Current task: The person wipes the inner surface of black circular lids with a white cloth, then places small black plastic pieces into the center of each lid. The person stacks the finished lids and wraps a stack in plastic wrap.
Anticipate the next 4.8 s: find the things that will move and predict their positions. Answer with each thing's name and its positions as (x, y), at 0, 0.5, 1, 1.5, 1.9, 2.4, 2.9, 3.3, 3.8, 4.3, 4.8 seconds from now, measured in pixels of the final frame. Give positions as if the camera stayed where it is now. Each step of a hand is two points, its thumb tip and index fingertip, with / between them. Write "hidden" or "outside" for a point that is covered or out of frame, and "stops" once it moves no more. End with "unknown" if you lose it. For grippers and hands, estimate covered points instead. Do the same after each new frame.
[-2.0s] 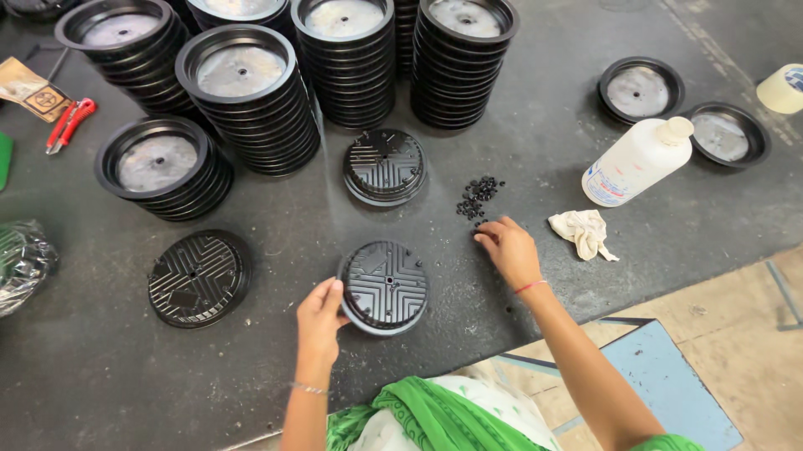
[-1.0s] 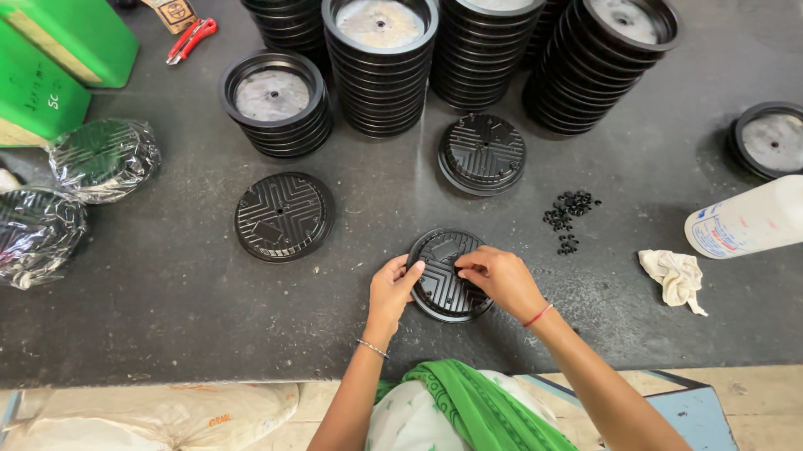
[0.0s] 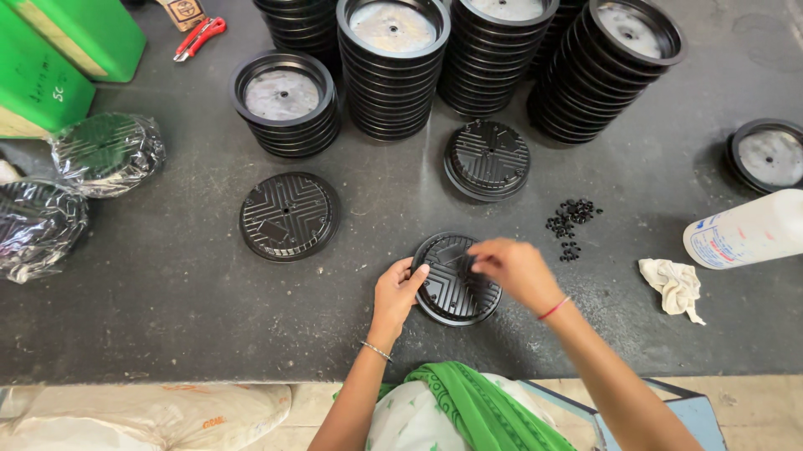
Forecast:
black circular lid: (455, 278) (457, 278) (457, 281) (387, 201) (277, 74) (280, 81) stops
black circular lid: (289, 215) (289, 215) (289, 215) (289, 215) (289, 215) (289, 215) (326, 231) (427, 276) (473, 283) (483, 281) (471, 284)
white cloth: (673, 286) (673, 286) (673, 286) (673, 286) (673, 286) (673, 286) (673, 286) (673, 286) (673, 286) (658, 268) (521, 287)
left hand: (424, 268)/(423, 260) (422, 266)/(423, 260) (419, 272)/(423, 262) (372, 237)/(366, 218) (287, 117)/(299, 94) (297, 125)/(298, 97) (304, 205)/(282, 201) (394, 253)/(380, 236) (416, 276)/(415, 260) (478, 311)/(467, 284) (517, 332)/(483, 280)
right hand: (476, 269)/(472, 252) (469, 276)/(449, 221) (465, 281)/(445, 229) (508, 270)/(513, 229) (496, 306)/(496, 273) (493, 307)/(493, 277) (424, 278)/(415, 260) (461, 263)/(452, 259) (485, 335)/(487, 310) (655, 275)/(649, 261) (526, 308)/(513, 293)

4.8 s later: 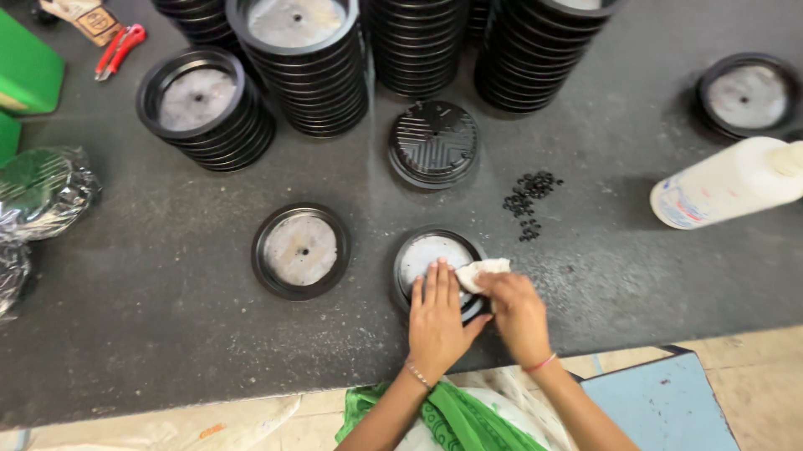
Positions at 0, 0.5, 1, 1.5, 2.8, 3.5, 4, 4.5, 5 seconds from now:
black circular lid: (438, 272) (441, 272) (441, 270) (452, 266) (443, 264) (432, 258) (320, 206) (289, 190) (289, 190)
black circular lid: (302, 251) (302, 251) (302, 251) (302, 251) (302, 251) (302, 251) (269, 308) (412, 284) (416, 284)
white cloth: (481, 273) (446, 226) (500, 266) (388, 269) (487, 297) (491, 284) (370, 242) (430, 224) (457, 302)
left hand: (488, 316)/(449, 267) (491, 312)/(450, 267) (498, 318)/(459, 264) (498, 302)/(486, 269) (413, 238)/(417, 216) (277, 278)/(239, 267) (244, 326)/(226, 306) (380, 258)/(375, 240) (390, 250)/(389, 236)
right hand: (494, 291)/(479, 278) (466, 238)/(453, 235) (514, 280)/(505, 264) (417, 282)/(394, 278) (510, 306)/(495, 310) (498, 274)/(496, 265) (378, 220)/(375, 216) (451, 231)/(437, 222) (472, 312)/(457, 304)

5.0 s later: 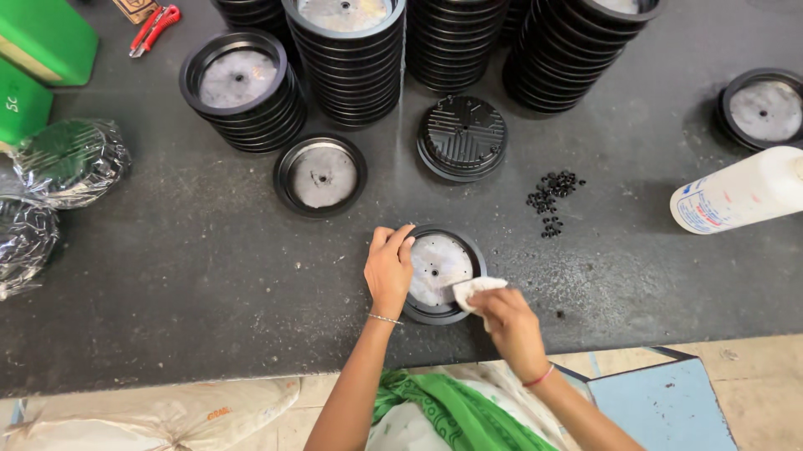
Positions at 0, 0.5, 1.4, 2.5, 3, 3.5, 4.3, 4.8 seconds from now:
black circular lid: (437, 273) (435, 267) (433, 260) (443, 251) (437, 258) (436, 260) (438, 256) (444, 256)
white cloth: (477, 293) (474, 252) (437, 211) (394, 280) (517, 262) (652, 232) (654, 244) (654, 244)
small black plastic piece: hidden hidden hidden hidden hidden hidden (544, 222) (503, 230)
left hand: (410, 240)/(410, 227) (406, 235)/(405, 224) (480, 299)/(470, 271) (405, 232)/(405, 211) (403, 227)/(404, 206) (429, 309)/(433, 291) (393, 258)/(393, 247) (405, 257)/(403, 246)
right hand: (488, 305)/(475, 296) (481, 273)/(469, 265) (448, 217)/(443, 212) (411, 286)/(389, 287) (553, 280)/(523, 275) (627, 246)/(621, 230) (548, 221)/(548, 215) (507, 236)/(510, 225)

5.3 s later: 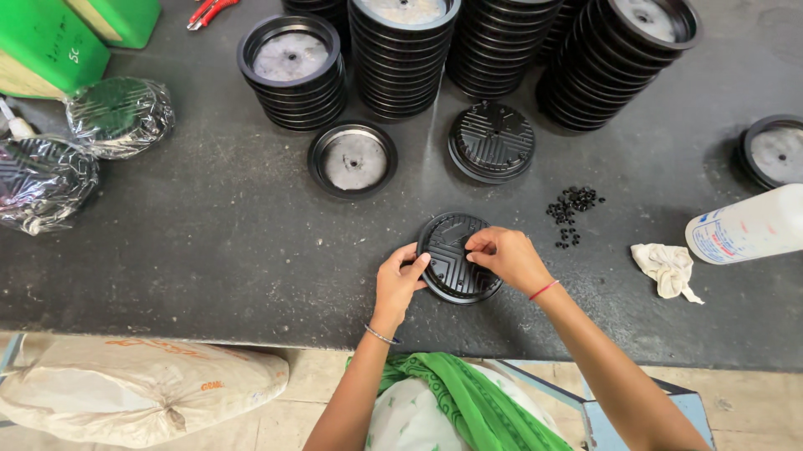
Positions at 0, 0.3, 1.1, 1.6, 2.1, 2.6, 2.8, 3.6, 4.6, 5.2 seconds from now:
black circular lid: (353, 159) (353, 159) (353, 159) (353, 159) (353, 159) (353, 159) (353, 159) (343, 164) (415, 257) (418, 258)
black circular lid: (460, 257) (461, 257) (465, 252) (467, 255) (311, 74) (285, 41) (286, 44) hidden (278, 48) (278, 48)
left hand: (424, 256)/(423, 245) (426, 257)/(424, 246) (433, 258)/(428, 235) (440, 259)/(435, 233) (310, 131)/(320, 113) (291, 81)/(303, 64) (286, 83)/(297, 70) (357, 199)/(361, 186) (374, 250)/(382, 244) (378, 251)/(384, 245)
right hand: (472, 258)/(471, 248) (473, 259)/(472, 247) (475, 256)/(461, 199) (477, 259)/(468, 197) (503, 276)/(495, 244) (497, 294)/(488, 270) (484, 296)/(477, 273) (459, 315)/(456, 292) (565, 252)/(570, 250) (567, 265)/(573, 258)

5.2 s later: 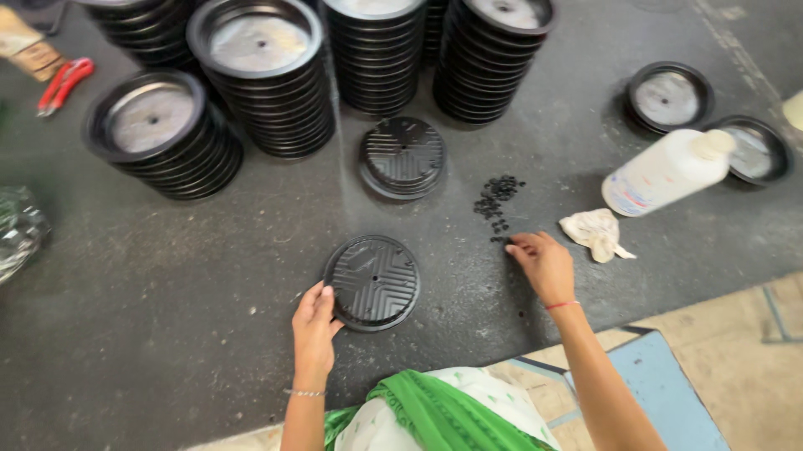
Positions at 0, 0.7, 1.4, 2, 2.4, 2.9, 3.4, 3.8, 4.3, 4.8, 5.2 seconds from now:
black circular lid: (373, 282) (376, 278) (376, 279) (376, 278) (378, 278) (385, 267) (318, 264) (319, 266) (220, 181) (144, 103) (143, 106)
small black plastic piece: (508, 242) (371, 275) (373, 276) hidden hidden hidden hidden hidden hidden hidden hidden
left hand: (327, 291)/(333, 281) (345, 288)/(337, 275) (345, 288)/(337, 276) (347, 297)/(336, 272) (357, 309)/(334, 270) (356, 310)/(349, 279) (328, 321)/(338, 297) (342, 316)/(341, 295) (244, 246)/(247, 228) (148, 145)/(152, 123) (331, 174)/(322, 143)
right hand: (512, 249)/(517, 241) (380, 280)/(373, 270) (381, 279)/(375, 271) (385, 270)/(360, 224) (389, 280)/(344, 234) (404, 272)/(383, 206) (454, 299)/(453, 276) (454, 309)/(453, 291) (453, 302)/(453, 288) (456, 289)/(458, 277) (444, 210)/(455, 186)

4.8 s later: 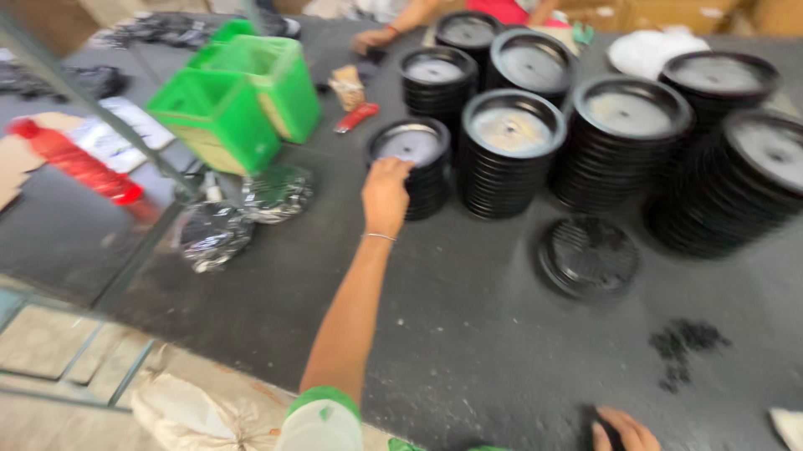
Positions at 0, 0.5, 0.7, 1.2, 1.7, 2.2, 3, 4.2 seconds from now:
black circular lid: (588, 254) (588, 254) (591, 257) (617, 311) (531, 365) stops
white cloth: (789, 427) (789, 427) (789, 427) (789, 427) (789, 427) outside outside outside
left hand: (400, 175)/(410, 162) (517, 245)/(522, 217) (580, 254)/(563, 228) (498, 280)/(495, 268) (461, 313)/(462, 302) (456, 336)/(459, 326) (459, 354)/(463, 343) (462, 365)/(450, 349)
right hand: (594, 414)/(602, 403) (618, 327)/(640, 308) (649, 252)/(656, 252) (644, 348)/(644, 335) (666, 425)/(663, 402) outside outside outside

